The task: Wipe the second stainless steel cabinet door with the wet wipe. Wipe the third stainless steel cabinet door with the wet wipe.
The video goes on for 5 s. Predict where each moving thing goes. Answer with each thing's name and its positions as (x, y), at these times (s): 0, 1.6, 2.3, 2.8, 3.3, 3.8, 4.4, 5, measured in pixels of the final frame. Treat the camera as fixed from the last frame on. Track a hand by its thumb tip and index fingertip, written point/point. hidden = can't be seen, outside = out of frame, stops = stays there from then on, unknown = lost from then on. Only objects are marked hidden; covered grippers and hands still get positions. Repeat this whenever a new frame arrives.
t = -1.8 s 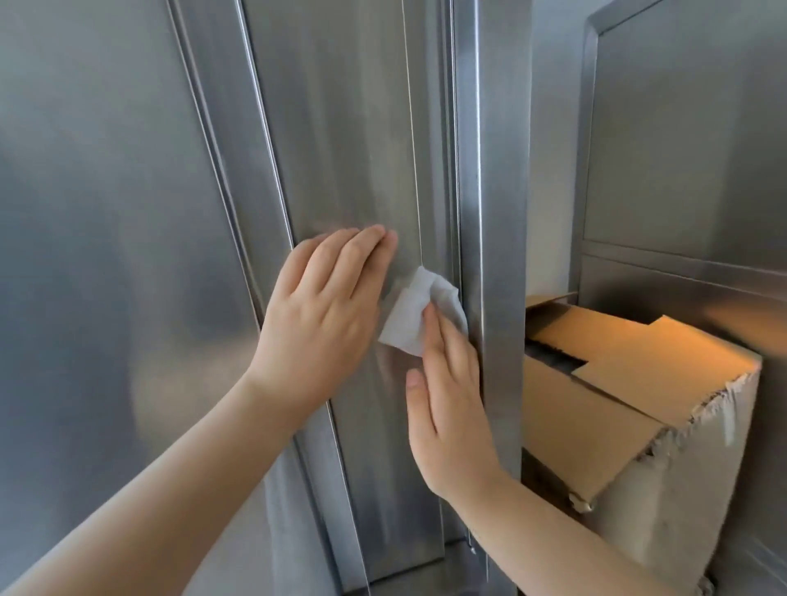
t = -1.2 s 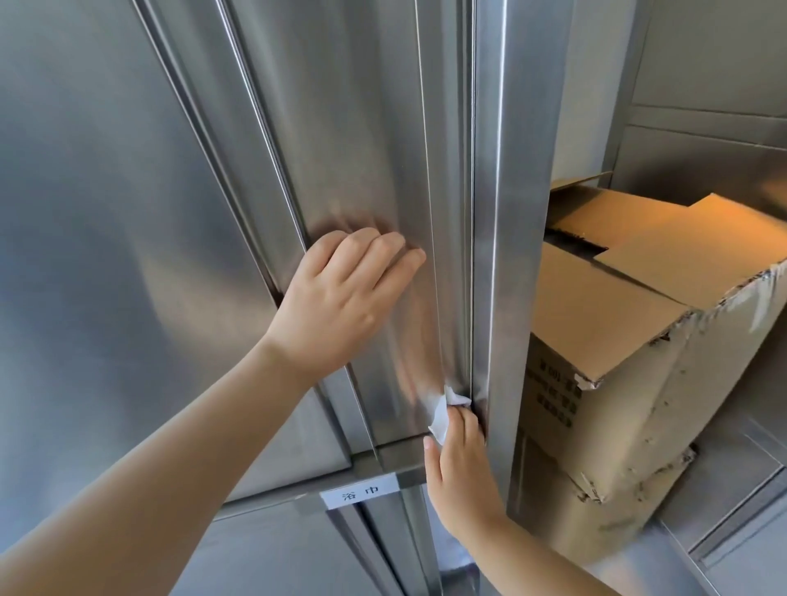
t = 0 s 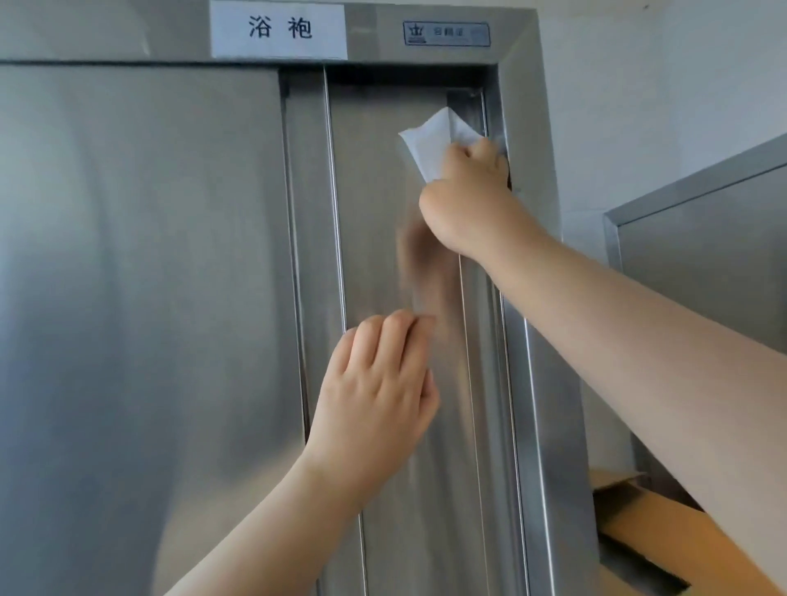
white wet wipe: (440, 144) hidden hidden outside outside outside outside outside

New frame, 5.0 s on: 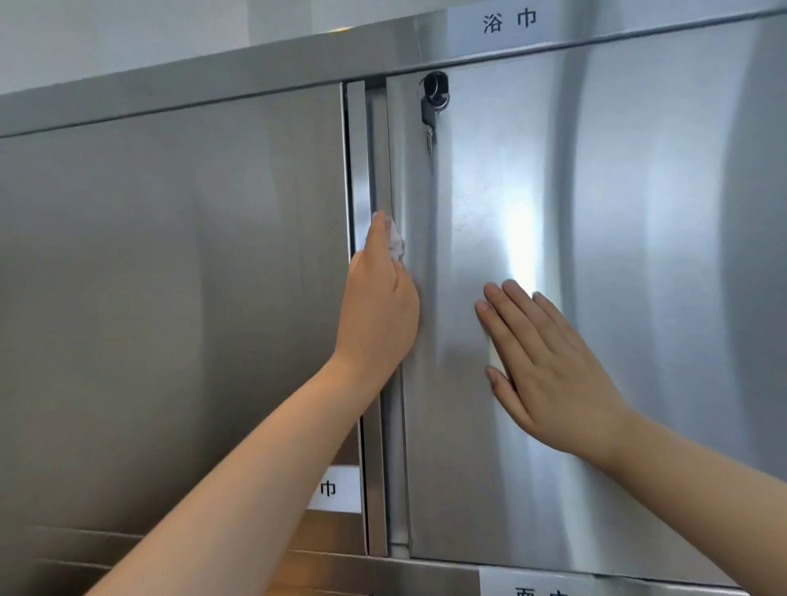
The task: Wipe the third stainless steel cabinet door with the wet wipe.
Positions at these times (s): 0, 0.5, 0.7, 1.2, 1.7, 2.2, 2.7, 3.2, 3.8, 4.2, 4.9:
white wet wipe: (393, 241) (388, 96) (385, 119) (389, 350) (396, 501) (385, 366) (378, 151) (374, 90) (384, 301) (394, 503) (385, 296)
left hand: (392, 257)/(394, 218) (392, 111)/(406, 114) (400, 160)/(429, 113) (467, 410)/(411, 348) (475, 562)/(419, 509) (465, 411)/(409, 374) (438, 190)/(389, 147) (425, 132)/(385, 80) (445, 355)/(401, 303) (457, 578)/(416, 511) (437, 349)/(403, 292)

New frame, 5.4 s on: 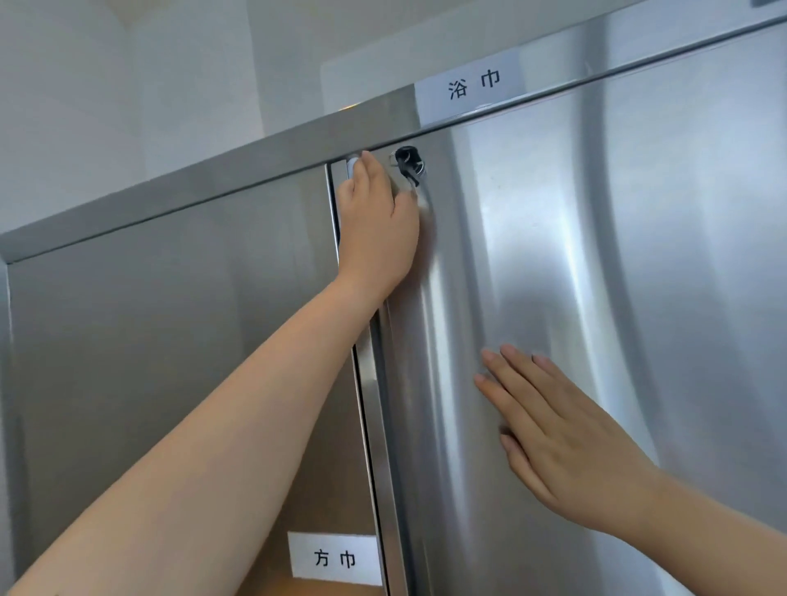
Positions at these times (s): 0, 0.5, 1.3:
white wet wipe: (354, 167) (372, 274) (430, 595)
left hand: (375, 203)/(373, 181) (408, 334)/(382, 269) outside/(435, 578)

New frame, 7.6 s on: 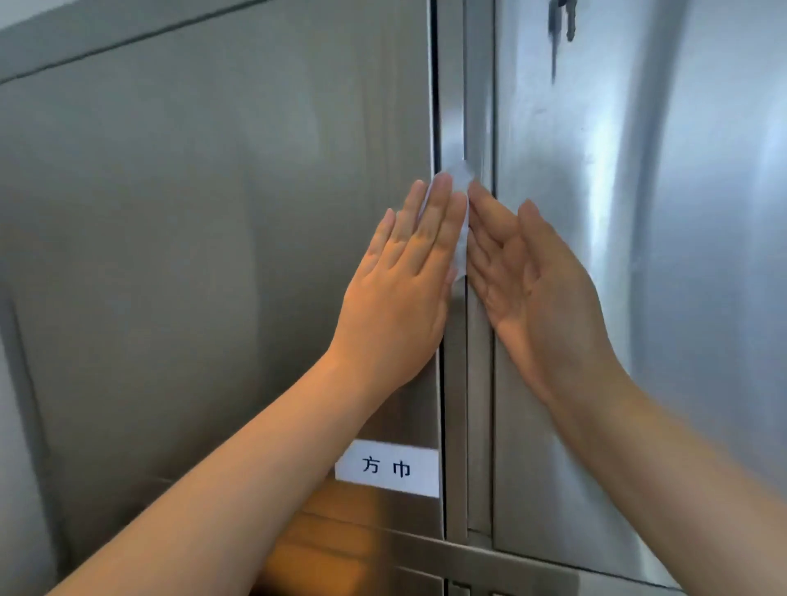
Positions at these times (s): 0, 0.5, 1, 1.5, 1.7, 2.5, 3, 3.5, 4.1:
white wet wipe: hidden (457, 504) (453, 510) (454, 565) outside outside outside outside outside

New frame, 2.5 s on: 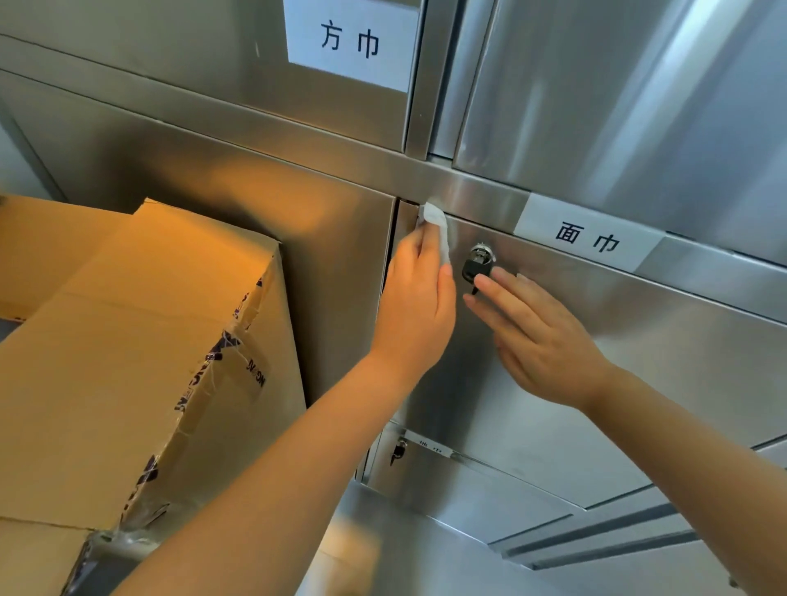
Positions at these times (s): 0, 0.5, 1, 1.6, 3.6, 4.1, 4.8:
white wet wipe: (434, 229) (431, 230) (413, 310) (388, 410) (396, 379) (386, 408) (420, 297)
left hand: (442, 259)/(432, 215) (456, 268)/(432, 221) (424, 351)/(413, 307) (389, 442)/(387, 434) (404, 422)/(391, 388) (396, 439)/(398, 403) (414, 332)/(416, 291)
right hand: (504, 322)/(472, 286) (498, 333)/(463, 306) (492, 348)/(460, 318) (488, 349)/(460, 321) (481, 357)/(463, 326) stops

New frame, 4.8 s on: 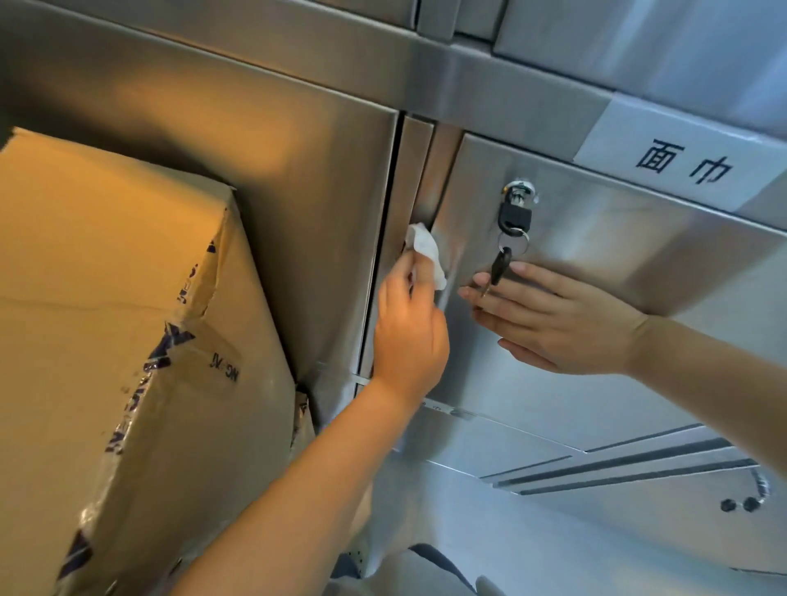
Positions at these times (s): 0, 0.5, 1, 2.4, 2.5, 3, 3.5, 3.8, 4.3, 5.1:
white wet wipe: (425, 252) (459, 165) (431, 172) (405, 149) (402, 158) (405, 214) (374, 308) (364, 367) (360, 381) (385, 286)
left hand: (421, 297)/(420, 245) (441, 207)/(445, 153) (452, 200)/(431, 166) (364, 185)/(393, 120) (357, 198)/(382, 129) (389, 222)/(399, 150) (367, 230)/(397, 161) (349, 225)/(394, 161) (344, 225)/(390, 156) (369, 232)/(397, 159)
right hand: (501, 323)/(481, 287) (500, 325)/(484, 293) (494, 332)/(474, 302) (437, 186)/(422, 133) (435, 190)/(418, 141) (433, 220)/(412, 180) (402, 315)/(389, 290) (381, 361)/(367, 351) (371, 378)/(362, 372) (442, 281)/(399, 257)

